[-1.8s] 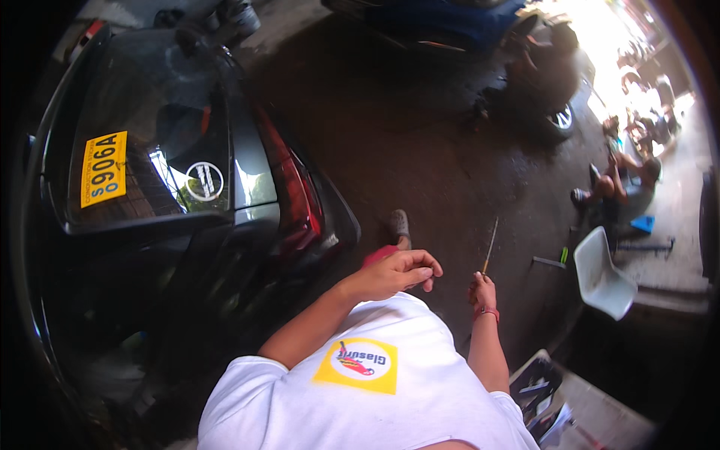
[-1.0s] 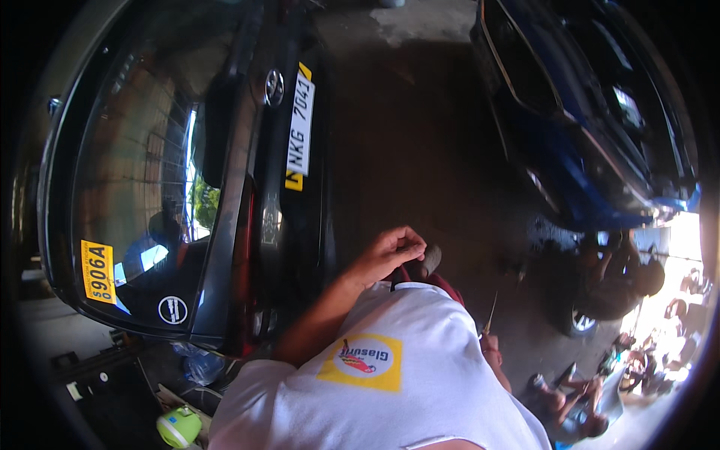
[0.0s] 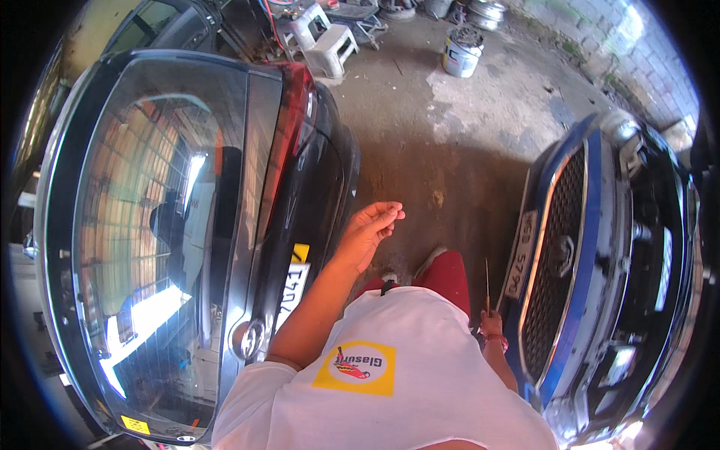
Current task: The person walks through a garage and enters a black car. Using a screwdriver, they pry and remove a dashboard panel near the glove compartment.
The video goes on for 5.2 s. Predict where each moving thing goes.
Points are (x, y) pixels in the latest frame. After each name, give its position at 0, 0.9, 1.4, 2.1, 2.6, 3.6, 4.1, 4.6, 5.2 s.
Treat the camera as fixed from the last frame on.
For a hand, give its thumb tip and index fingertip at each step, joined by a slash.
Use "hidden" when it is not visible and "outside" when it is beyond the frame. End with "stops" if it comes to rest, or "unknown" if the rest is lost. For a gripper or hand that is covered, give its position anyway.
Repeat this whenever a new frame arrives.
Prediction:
long screwdriver with amber handle: (488, 300) (407, 43) (313, 2) (235, 19) (201, 37) (192, 47) (194, 48) (202, 32) (185, 56)
left hand: (392, 214)/(398, 209) (334, 50)/(335, 50) (278, 23)/(281, 22) (244, 26)/(246, 27) (206, 42)/(211, 41) (198, 81)/(202, 84) (220, 75)/(223, 80) (189, 70)/(193, 70) (187, 59)/(179, 61)
right hand: (483, 310)/(486, 312) (422, 51)/(420, 52) (324, 7)/(322, 6) (244, 19)/(242, 21) (206, 39)/(208, 39) (196, 42)/(198, 43) (201, 39)/(198, 40) (203, 20)/(201, 20) (196, 60)/(192, 60)

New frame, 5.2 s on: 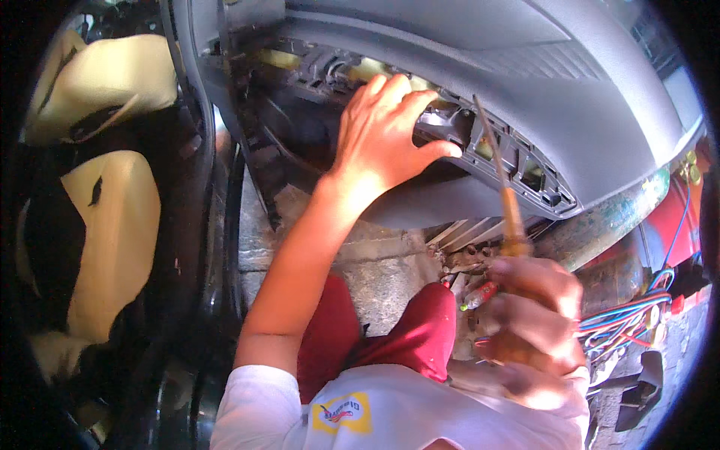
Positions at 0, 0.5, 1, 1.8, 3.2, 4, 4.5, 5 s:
long screwdriver with amber handle: (506, 193) (433, 210) (434, 201) (436, 199) (449, 203) (428, 208) (426, 208) (434, 194)
left hand: (448, 142)/(431, 98) (465, 151)/(439, 104) (466, 148)/(438, 106) (469, 146)/(438, 102) (468, 160)/(460, 133) (462, 151)/(464, 134) stops
right hand: (478, 365)/(487, 385) (385, 318)/(356, 315) (393, 307)/(362, 298) (392, 304)/(366, 298) (395, 277)/(405, 287) (383, 336)/(360, 324) (367, 342)/(346, 318) (380, 327)/(363, 295)

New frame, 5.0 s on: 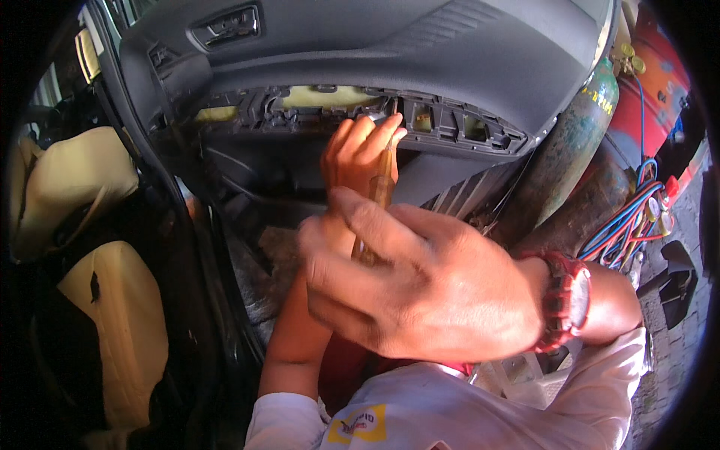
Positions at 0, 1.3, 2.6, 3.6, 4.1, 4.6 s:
long screwdriver with amber handle: (382, 180) (383, 182) (393, 167) (359, 153) (355, 159) (351, 163)
left hand: (402, 136)/(400, 121) (404, 134)/(404, 120) (402, 134)/(365, 103) (401, 125)/(365, 108) (411, 119)/(383, 103) (410, 127)/(364, 101)
right hand: (381, 306)/(355, 282) (379, 303)/(351, 274) (371, 291)/(355, 250) (392, 257)/(352, 234) (393, 220)/(365, 212) (389, 266)/(351, 258)

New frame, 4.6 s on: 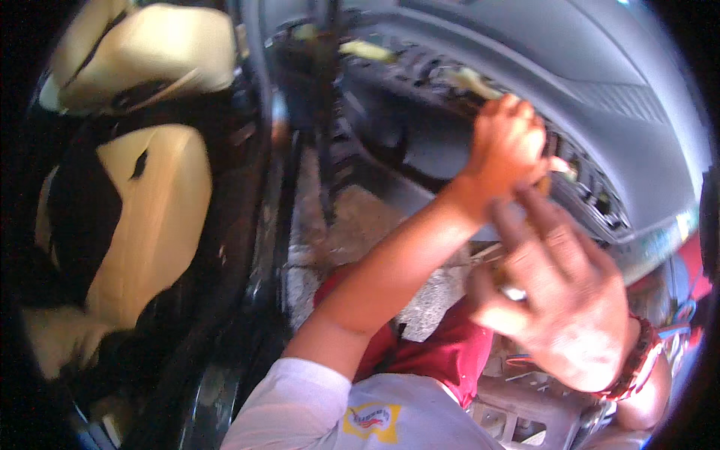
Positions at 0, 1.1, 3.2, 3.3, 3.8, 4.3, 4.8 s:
long screwdriver with amber handle: (542, 189) (529, 197) (569, 217) (573, 221) (582, 227) (583, 213) (576, 217)
right hand: (520, 297)/(505, 276) (447, 287)/(453, 254) (488, 324)/(500, 309) (493, 327)/(501, 309) (519, 322)/(538, 294) (528, 310)/(529, 289) (524, 300)/(533, 287)

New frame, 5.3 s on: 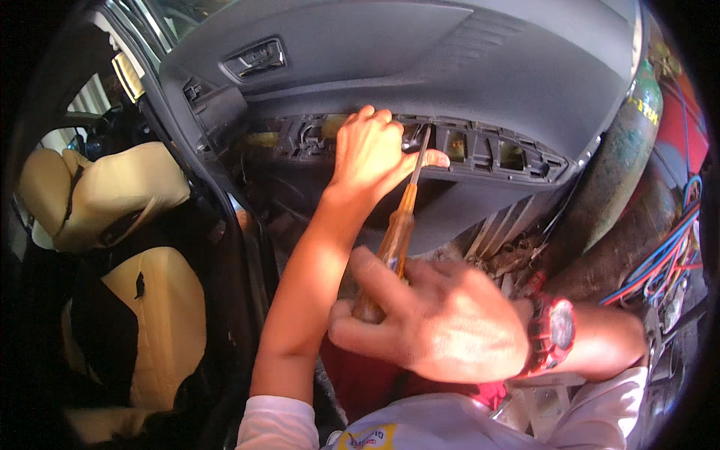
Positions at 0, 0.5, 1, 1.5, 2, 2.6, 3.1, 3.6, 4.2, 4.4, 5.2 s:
long screwdriver with amber handle: (406, 205) (411, 223) (422, 256) (435, 242) (432, 229) (411, 224) (410, 223) (415, 225) (418, 218) stops
left hand: (445, 168)/(394, 139) (445, 184)/(398, 155) (366, 296)/(393, 337) (396, 290)/(419, 312) (420, 285)/(434, 308) (392, 266)/(412, 294) (396, 250)/(417, 275) (405, 244)/(428, 267) (412, 237)/(430, 275) (422, 239)/(407, 272) (402, 239)/(427, 264)
right hand: (389, 334)/(354, 318) (367, 330)/(396, 241) (398, 302)/(420, 287) (667, 127)/(675, 121) unknown

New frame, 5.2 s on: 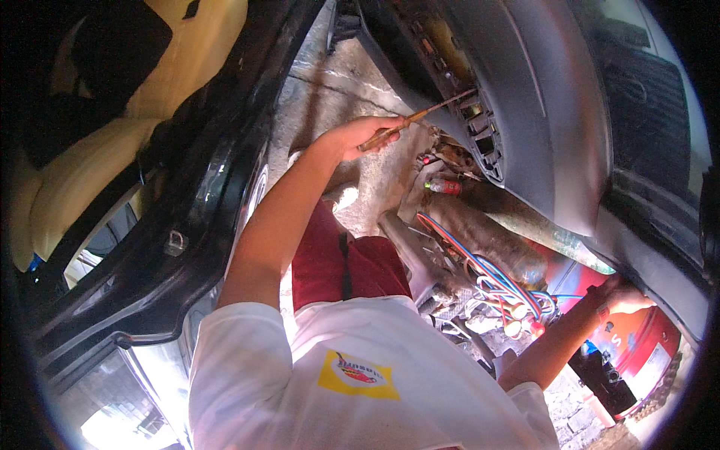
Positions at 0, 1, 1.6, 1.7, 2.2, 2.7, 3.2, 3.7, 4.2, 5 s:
long screwdriver with amber handle: (416, 117) (415, 113) (418, 118) (419, 117) (420, 118) (419, 119) (418, 121) (419, 115) (398, 122) (346, 193)
left hand: (402, 119)/(400, 137) (407, 112)/(403, 132) (409, 121)/(401, 142) (413, 128)/(395, 137) (410, 128)/(399, 135) (409, 123)/(400, 141) (408, 118)/(405, 139) (412, 123)/(392, 126) (381, 132)/(362, 148) (327, 220)/(335, 233)
right hand: (664, 289)/(664, 269) (660, 293)/(661, 279) (662, 293)/(661, 279) (662, 293)/(661, 277) (661, 294)/(663, 278) (662, 296)/(662, 278) (660, 299)/(661, 282) (656, 298)/(657, 278) (650, 284)/(649, 258) (639, 306)/(639, 288)

